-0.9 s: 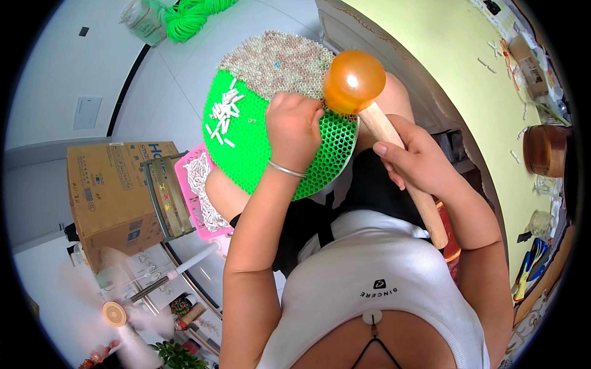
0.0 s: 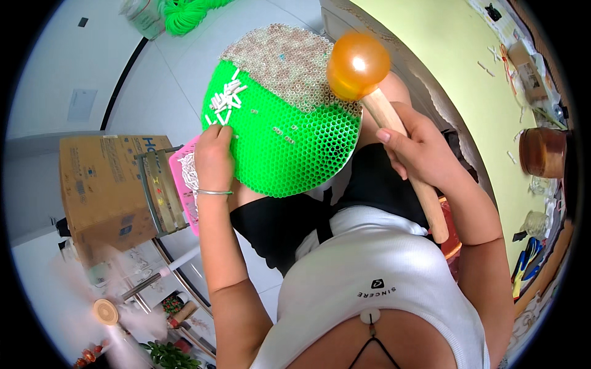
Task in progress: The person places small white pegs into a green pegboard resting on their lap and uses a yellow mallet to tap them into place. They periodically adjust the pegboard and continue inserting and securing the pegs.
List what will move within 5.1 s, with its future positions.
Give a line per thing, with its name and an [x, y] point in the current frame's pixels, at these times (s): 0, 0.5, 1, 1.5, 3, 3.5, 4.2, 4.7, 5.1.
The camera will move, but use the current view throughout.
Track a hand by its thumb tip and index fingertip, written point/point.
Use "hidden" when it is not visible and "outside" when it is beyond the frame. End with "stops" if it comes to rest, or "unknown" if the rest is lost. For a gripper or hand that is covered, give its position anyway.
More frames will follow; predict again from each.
yellow mallet with wooden handle: [380, 109] [374, 118] [374, 117] [377, 117] [392, 107] [390, 110] [381, 120] [386, 118] [393, 114]
left hand: [224, 140]/[228, 132] [233, 135]/[232, 130] [316, 108]/[317, 102] [321, 106]/[322, 101] [333, 106]/[331, 103] [293, 99]/[291, 85] [231, 115]/[232, 110] [319, 116]/[313, 119] [327, 109]/[320, 111]
right hand: [377, 132]/[374, 128] [374, 141]/[372, 138] [375, 141]/[369, 133] [376, 141]/[371, 131] [392, 133]/[387, 102] [391, 141]/[385, 100] [381, 145]/[375, 109] [388, 145]/[380, 109] [393, 141]/[387, 110]

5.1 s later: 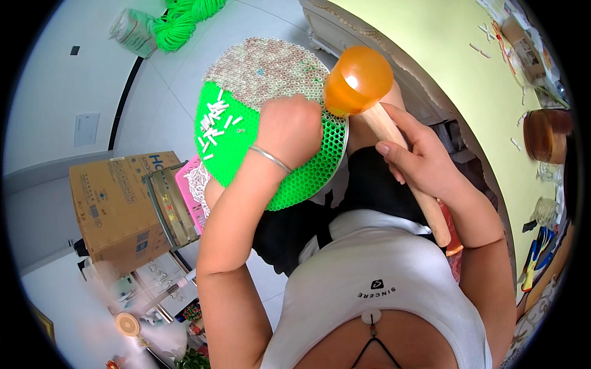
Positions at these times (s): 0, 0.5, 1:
yellow mallet with wooden handle: [378, 118] [368, 118] [363, 119]
left hand: [313, 119]/[306, 121] [308, 120]/[296, 118] [278, 120]/[273, 112]
right hand: [379, 147]/[371, 113] [370, 148]/[364, 110] [365, 152]/[360, 106]

